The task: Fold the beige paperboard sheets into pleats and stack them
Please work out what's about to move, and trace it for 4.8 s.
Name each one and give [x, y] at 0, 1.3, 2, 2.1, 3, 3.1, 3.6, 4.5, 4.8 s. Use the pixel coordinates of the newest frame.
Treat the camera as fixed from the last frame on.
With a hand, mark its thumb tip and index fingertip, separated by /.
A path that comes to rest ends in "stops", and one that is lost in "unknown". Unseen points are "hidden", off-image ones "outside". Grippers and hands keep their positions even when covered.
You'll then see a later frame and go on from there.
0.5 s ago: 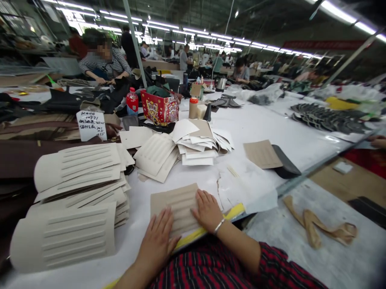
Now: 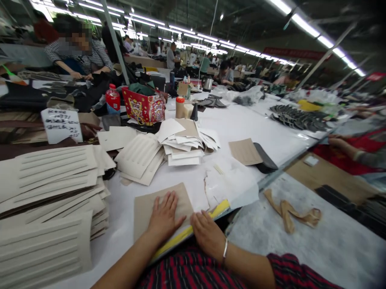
beige ribbed sheet: [162, 214] [157, 209] [159, 209] [159, 208] [163, 210] [164, 208] [167, 206] [163, 205] [162, 206]
cream creasing stick: [218, 169] [216, 156] [193, 189] [192, 190] [208, 202] [205, 201] [197, 199] [186, 175] [192, 201]
left hand: [182, 216]/[176, 197] [185, 211]/[182, 194] [180, 205]/[181, 193] [180, 205]/[180, 193] [189, 225]/[191, 207] [185, 233]/[191, 214] [178, 228]/[185, 216] [176, 227]/[183, 216] [176, 227]/[178, 214]
right hand: [192, 228]/[187, 218] [220, 157]/[221, 155] [194, 194]/[196, 194] [194, 194]/[196, 195] [211, 208]/[208, 212] [207, 207]/[205, 206] [196, 205]/[193, 199] [176, 173]/[176, 184] [178, 194]/[178, 204]

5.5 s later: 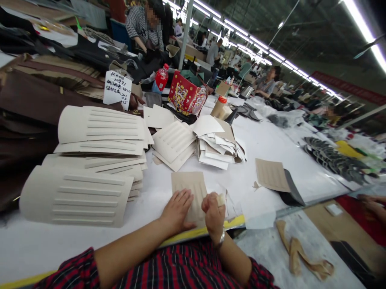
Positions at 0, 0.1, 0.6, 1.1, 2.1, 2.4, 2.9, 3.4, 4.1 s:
cream creasing stick: [220, 200] [208, 183] [202, 179] [198, 178] [188, 171] [198, 184] [198, 208] [200, 203] [232, 215]
left hand: [195, 226]/[194, 197] [193, 227]/[192, 197] [185, 232]/[191, 198] [186, 230]/[185, 192] [175, 224]/[177, 188] [175, 221]/[177, 188] [175, 222]/[175, 184] [175, 218]/[173, 183] [198, 211]/[197, 189]
right hand: [210, 194]/[206, 205] [203, 178]/[200, 188] [197, 176]/[195, 186] [194, 176]/[192, 187] [180, 165]/[179, 175] [192, 176]/[190, 187] [188, 197]/[185, 209] [192, 196]/[190, 211] [242, 202]/[225, 202]

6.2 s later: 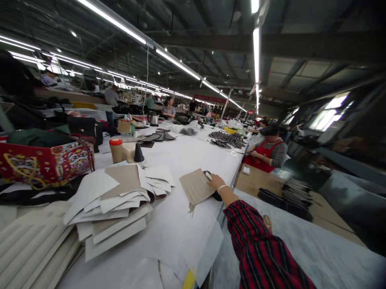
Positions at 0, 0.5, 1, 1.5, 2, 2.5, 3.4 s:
cream creasing stick: [208, 175] [202, 189] [191, 213] [187, 219] [182, 226] [176, 234] [180, 225]
translucent backing paper: [202, 241] [202, 241] [202, 241] [188, 240] [245, 286] hidden hidden
cream ribbed paperboard panel: [27, 245] [27, 245] [27, 245] [27, 245] [27, 245] [27, 245] [1, 277]
right hand: [207, 183]/[209, 180] [201, 196]/[205, 192] [191, 226]/[189, 220] [201, 242]/[202, 237] outside [175, 242]/[175, 235] [184, 233]/[186, 224]

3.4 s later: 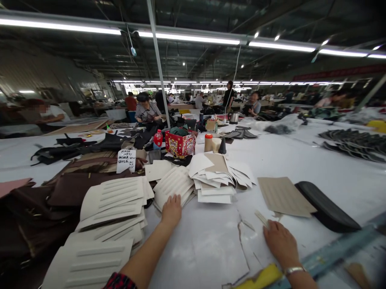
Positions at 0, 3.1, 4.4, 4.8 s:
cream creasing stick: [262, 218] hidden [274, 231] [274, 231]
smooth beige sheet: hidden [192, 169] [213, 257] [215, 250]
translucent backing paper: hidden [188, 166] [214, 259] [215, 248]
cream ribbed paperboard panel: [173, 187] [197, 280] stops
right hand: [267, 228]/[269, 222] [191, 181]/[189, 179] [204, 244]/[202, 248] [204, 246]/[202, 249]

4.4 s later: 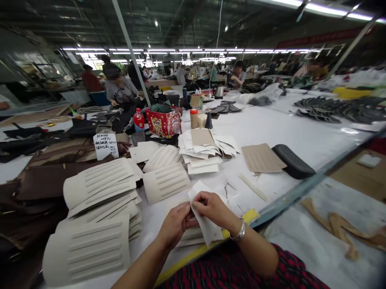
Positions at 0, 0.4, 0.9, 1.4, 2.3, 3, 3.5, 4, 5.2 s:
smooth beige sheet: [204, 213] [205, 208] [201, 205] [196, 202] [189, 192] [193, 207] [190, 207] stops
translucent backing paper: [204, 213] [206, 206] [206, 192] [332, 222] [315, 223] stops
right hand: [196, 204]/[194, 207] [196, 206]/[194, 209] [226, 193]/[226, 193] [300, 223]/[296, 209] [219, 197]/[212, 195] [214, 220]/[218, 222] [216, 219]/[223, 222] stops

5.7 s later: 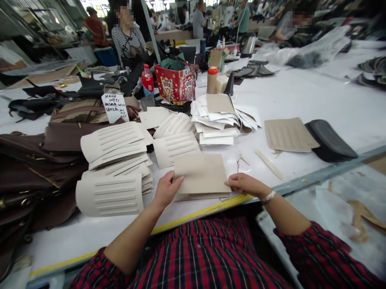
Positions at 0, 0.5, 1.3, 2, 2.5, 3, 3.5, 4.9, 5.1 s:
smooth beige sheet: [201, 174] [226, 164] [199, 176] stops
left hand: [183, 179]/[185, 176] [192, 163]/[209, 157] [191, 183]/[188, 175] [191, 183]/[187, 176] [190, 184]/[186, 177] [179, 189]/[179, 178] [177, 191]/[179, 180] [221, 202]/[226, 196] [221, 200]/[225, 196]
right hand: [226, 184]/[232, 188] [235, 157]/[231, 153] [224, 184]/[225, 183] [225, 191]/[231, 192] [226, 191]/[230, 192] [224, 191]/[230, 193] [223, 191]/[230, 193] [223, 182]/[226, 183] [223, 178]/[225, 179]

